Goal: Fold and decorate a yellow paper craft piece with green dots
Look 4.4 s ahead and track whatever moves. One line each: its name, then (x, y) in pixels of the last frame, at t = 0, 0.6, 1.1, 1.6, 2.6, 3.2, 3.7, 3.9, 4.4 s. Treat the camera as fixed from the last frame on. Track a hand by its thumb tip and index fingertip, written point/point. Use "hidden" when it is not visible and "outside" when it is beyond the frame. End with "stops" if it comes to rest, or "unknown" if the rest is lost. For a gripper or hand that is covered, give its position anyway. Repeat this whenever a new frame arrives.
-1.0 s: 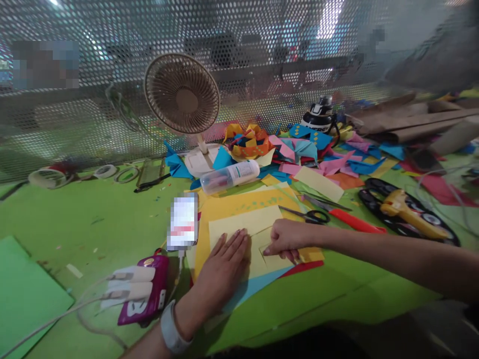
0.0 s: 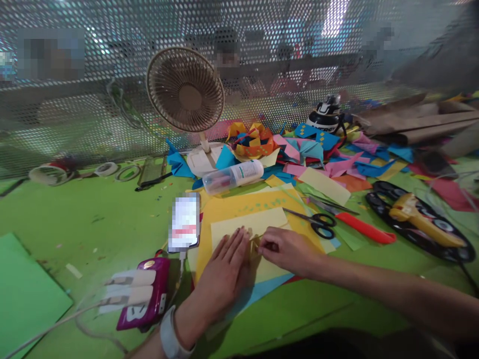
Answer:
left hand: (244, 264)/(253, 239) (255, 283)/(262, 263) (263, 289)/(262, 256) (261, 289)/(262, 254) (263, 291)/(258, 244) (265, 289)/(256, 245) (267, 290)/(256, 248) stops
right hand: (262, 248)/(265, 252) (262, 242)/(259, 241) (270, 237)/(263, 238) (271, 240)/(260, 238) (276, 244)/(262, 243) (276, 253)/(262, 248) (277, 251)/(268, 247) (267, 244)/(278, 251) (258, 254)/(277, 256)

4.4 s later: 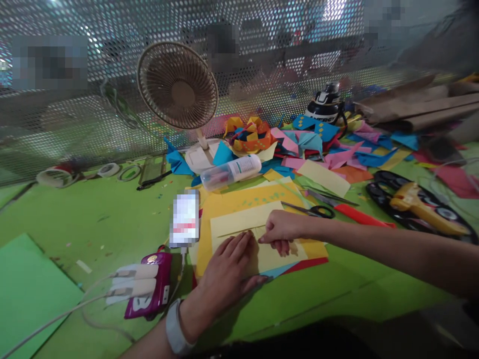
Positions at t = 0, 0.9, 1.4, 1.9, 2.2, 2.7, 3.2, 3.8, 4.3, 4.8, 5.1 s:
pale yellow folded paper piece: (255, 236) (256, 237) (253, 238) (252, 239) (254, 237) (257, 232) (254, 217) stops
left hand: (266, 282)/(255, 241) (260, 239)/(250, 263) (254, 243)/(240, 268) (242, 242)/(233, 265) (249, 234)/(240, 250) (263, 249)/(255, 266) (246, 214)/(256, 214) (263, 223)/(267, 224) (255, 220)/(253, 230) (263, 225)/(265, 227) (263, 225)/(261, 232)
right hand: (255, 247)/(275, 249) (261, 245)/(275, 249) (256, 246)/(275, 248) (260, 241)/(275, 244) (268, 238)/(269, 231) (267, 236)/(271, 238) (270, 226)/(269, 226) (271, 217)/(272, 213) (269, 230)/(271, 226) (272, 220)/(273, 217) (270, 224)/(271, 227)

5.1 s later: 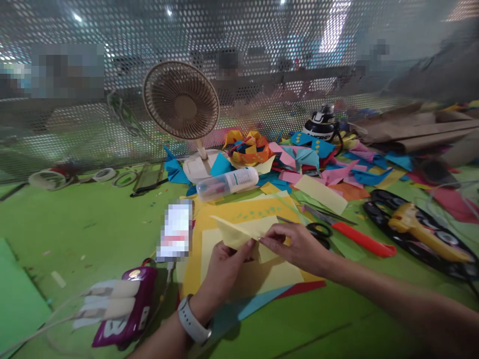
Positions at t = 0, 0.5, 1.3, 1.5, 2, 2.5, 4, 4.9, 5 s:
pale yellow folded paper piece: (247, 233) (246, 237) (249, 256) (246, 251) (240, 245) (239, 242) (249, 244) (243, 243) (243, 244)
left hand: (257, 242)/(255, 249) (251, 240)/(254, 244) (254, 244)/(256, 241) (252, 245)/(255, 240) (250, 241)/(249, 237) (248, 241)/(248, 236) (252, 249)/(251, 242) stops
right hand: (264, 241)/(266, 245) (262, 250)/(268, 256) (271, 266)/(254, 270) (266, 274)/(255, 278) (263, 265)/(260, 268) (261, 255)/(266, 259) (263, 248)/(268, 254) (259, 263)/(267, 270) (258, 265)/(267, 272)

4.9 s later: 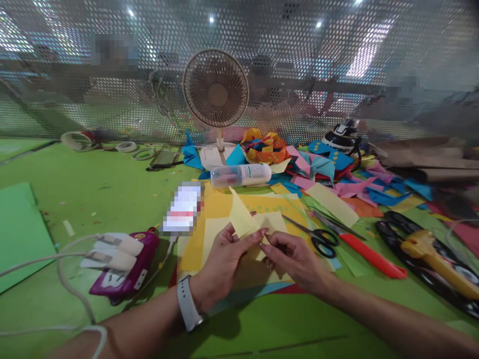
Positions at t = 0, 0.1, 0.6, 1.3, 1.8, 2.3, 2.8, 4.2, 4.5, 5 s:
pale yellow folded paper piece: (249, 226) (249, 227) (247, 223) (246, 223) (254, 218) (257, 217) (274, 202) (265, 217) (256, 213) (271, 244)
left hand: (264, 234)/(258, 229) (263, 234)/(257, 228) (259, 230)/(257, 224) (261, 231)/(256, 226) (264, 233)/(261, 235) (275, 248)/(275, 259) (265, 240)/(265, 252) (250, 220)/(253, 226) (246, 213)/(247, 222) (261, 234)/(256, 249)
right hand: (262, 248)/(268, 259) (262, 249)/(269, 260) (259, 251)/(261, 262) (257, 253)/(264, 263) (269, 236)/(275, 249) (271, 235)/(279, 251) (282, 218)/(285, 233) (279, 227)/(273, 241) (268, 244)/(265, 245) (281, 253)/(263, 257)

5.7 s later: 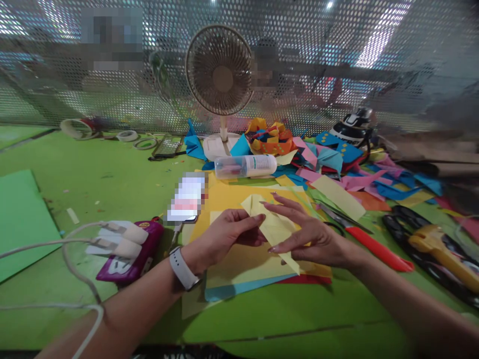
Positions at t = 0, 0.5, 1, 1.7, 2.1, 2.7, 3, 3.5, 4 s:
pale yellow folded paper piece: (271, 225) (264, 212) (265, 213) (266, 214) (267, 216) (266, 217) (259, 209) (262, 209) (264, 209)
left hand: (267, 217)/(263, 231) (267, 214)/(266, 224) (270, 219)/(270, 230) (268, 220)/(270, 233) (272, 224)/(275, 232) (276, 232)/(275, 234) (266, 219)/(265, 221) (267, 218)/(267, 224) (266, 218)/(264, 229)
right hand: (285, 258)/(274, 253) (274, 233)/(274, 241) (273, 235)/(278, 246) (273, 237)/(281, 250) (274, 237)/(280, 248) (273, 239)/(281, 251) (287, 216)/(284, 214) (271, 226)/(268, 238) (279, 211)/(273, 244)

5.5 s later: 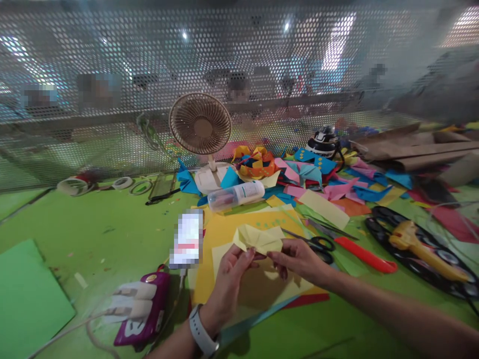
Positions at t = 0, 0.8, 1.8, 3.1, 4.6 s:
pale yellow folded paper piece: (259, 240) (260, 266) (257, 270) (267, 267) (267, 267)
left hand: (255, 250)/(261, 245) (263, 259)/(261, 249) (242, 278)/(257, 270) (252, 283)/(266, 269) (250, 283)/(267, 269)
right hand: (271, 255)/(275, 266) (271, 249)/(279, 259) (274, 264)/(267, 268) (271, 253)/(271, 256) (272, 253)/(274, 255)

